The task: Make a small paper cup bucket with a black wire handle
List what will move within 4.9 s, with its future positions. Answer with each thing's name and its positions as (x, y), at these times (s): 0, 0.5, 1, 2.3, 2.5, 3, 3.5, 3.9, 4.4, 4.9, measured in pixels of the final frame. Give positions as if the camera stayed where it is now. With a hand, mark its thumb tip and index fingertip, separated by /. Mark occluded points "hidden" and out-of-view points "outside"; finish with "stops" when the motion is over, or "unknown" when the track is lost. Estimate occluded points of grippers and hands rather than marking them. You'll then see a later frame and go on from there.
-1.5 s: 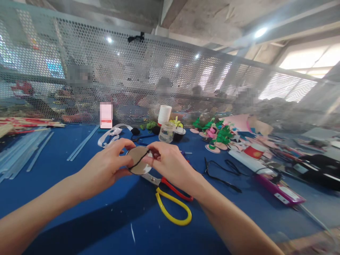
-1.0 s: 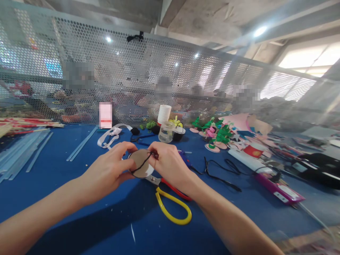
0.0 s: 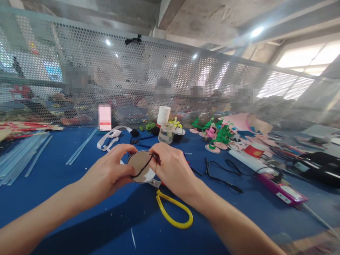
black-wrapped paper cup bucket with handle: (142, 166) (142, 166) (146, 160) (139, 163) (140, 163) (137, 163) (137, 165) (129, 154) (128, 154) (125, 152)
clear glass jar: (166, 134) (166, 134) (166, 134) (166, 134) (166, 134) (166, 134) (166, 134) (166, 134) (163, 134) (158, 134)
left hand: (132, 173)/(134, 176) (133, 172)/(138, 167) (122, 158)/(118, 159) (120, 153)/(121, 155) (123, 154)/(121, 157) (137, 179)/(138, 148) (136, 183)/(141, 154) (136, 167)/(134, 148) (136, 164)/(131, 147) (133, 162)/(128, 146)
right hand: (154, 155)/(149, 158) (156, 154)/(151, 158) (158, 150)/(154, 153) (150, 156)/(148, 157) (150, 156)/(148, 157) (147, 156)/(147, 157) (147, 151)/(142, 147) (137, 158)/(139, 147) (154, 132)/(157, 130) unknown

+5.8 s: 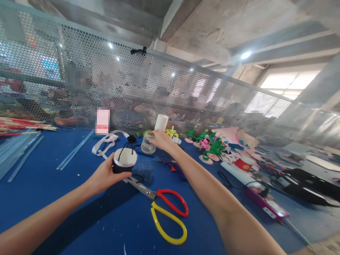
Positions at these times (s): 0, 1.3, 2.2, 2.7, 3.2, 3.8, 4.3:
black-wrapped paper cup bucket with handle: (124, 161) (163, 136) (165, 139) stops
clear glass jar: (149, 143) (153, 139) (152, 140) (102, 122) (85, 123) stops
left hand: (131, 171)/(127, 153) (141, 162)/(139, 153) (153, 142)/(153, 137) (107, 121)/(102, 119) (91, 118)/(87, 120) (109, 115)/(108, 107) (120, 134)/(121, 129)
right hand: (149, 140)/(150, 136) (163, 135)/(166, 134) (165, 137)/(165, 136) (173, 154)/(172, 154) (171, 145)/(167, 145) (162, 118)/(163, 117) unknown

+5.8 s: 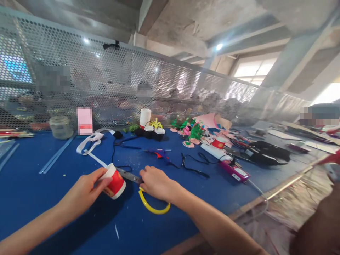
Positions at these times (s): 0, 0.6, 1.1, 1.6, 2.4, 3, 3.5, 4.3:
red and white paper cup: (113, 182) (98, 194) (92, 158) (100, 165) (112, 181) (108, 178) stops
scissors with red and yellow handles: (142, 184) (146, 171) (143, 173) stops
blue hot glue gun: (160, 154) (160, 154) (160, 154) (160, 152) (150, 152) (151, 169) stops
left hand: (114, 177)/(111, 183) (110, 184)/(99, 193) (92, 159)/(89, 154) (102, 164)/(100, 163) (113, 174)/(118, 179) (114, 177)/(116, 175) stops
right hand: (141, 183)/(141, 177) (149, 178)/(145, 173) (121, 225)/(119, 204) (157, 153)/(158, 152) (142, 166)/(140, 166) (140, 177)/(147, 181) (139, 179)/(152, 185) (139, 178)/(149, 183)

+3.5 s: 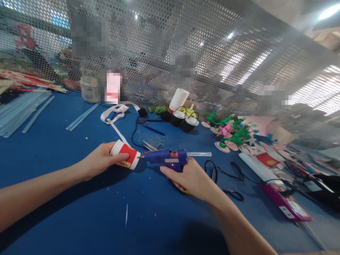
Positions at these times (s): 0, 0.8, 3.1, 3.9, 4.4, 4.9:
blue hot glue gun: (169, 159) (169, 157) (174, 147) (175, 147) (169, 150) (166, 152)
right hand: (161, 168)/(176, 180) (161, 166)/(171, 177) (166, 156)/(169, 167) (166, 156)/(168, 167) (163, 159)/(164, 168) (159, 160)/(163, 172)

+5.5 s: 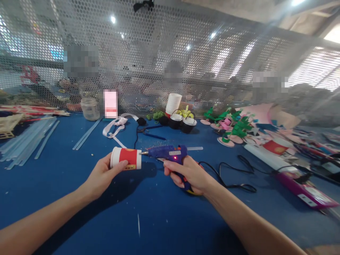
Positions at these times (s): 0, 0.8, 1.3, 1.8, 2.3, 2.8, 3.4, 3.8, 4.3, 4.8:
right hand: (164, 161)/(168, 175) (165, 162)/(168, 175) (166, 160)/(169, 174) (167, 159)/(172, 174) (167, 159)/(175, 174) (167, 157)/(175, 172) (166, 161)/(173, 176) (164, 164)/(172, 178) (166, 158)/(172, 172) (164, 165)/(171, 179)

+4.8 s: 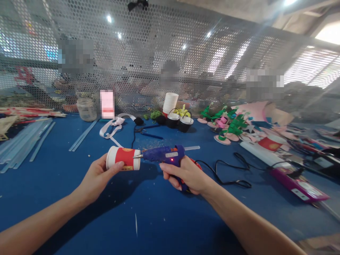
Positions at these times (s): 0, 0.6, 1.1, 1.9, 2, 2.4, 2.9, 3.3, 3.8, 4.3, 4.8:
red and white paper cup: (124, 159) (125, 160) (124, 158) (130, 164) (131, 167) (132, 170) (130, 169) (129, 169) (131, 167) (131, 167) (136, 165)
blue hot glue gun: (168, 155) (170, 150) (170, 150) (188, 135) (186, 135) (181, 144) (184, 148) stops
black yarn strand: (133, 140) (133, 140) (133, 140) (133, 140) (133, 140) (133, 140) (133, 140) (130, 143) (136, 146) (128, 139) (141, 150)
left hand: (123, 162)/(125, 153) (125, 167)/(126, 158) (124, 166)/(125, 159) (130, 166)/(129, 159) (128, 165)/(130, 161) (129, 165)/(130, 166) (128, 163)/(130, 164) (128, 164)/(129, 162) (128, 165)/(129, 163) (128, 164)/(130, 159) (131, 163)/(137, 151)
right hand: (160, 164)/(167, 178) (162, 158)/(168, 172) (163, 158)/(167, 173) (180, 140)/(181, 145) (182, 138)/(181, 146) (178, 141)/(179, 143) (159, 143)/(156, 144) (161, 150)/(156, 147) (151, 119)/(150, 122) (132, 137)/(134, 138) (146, 161)/(142, 162)

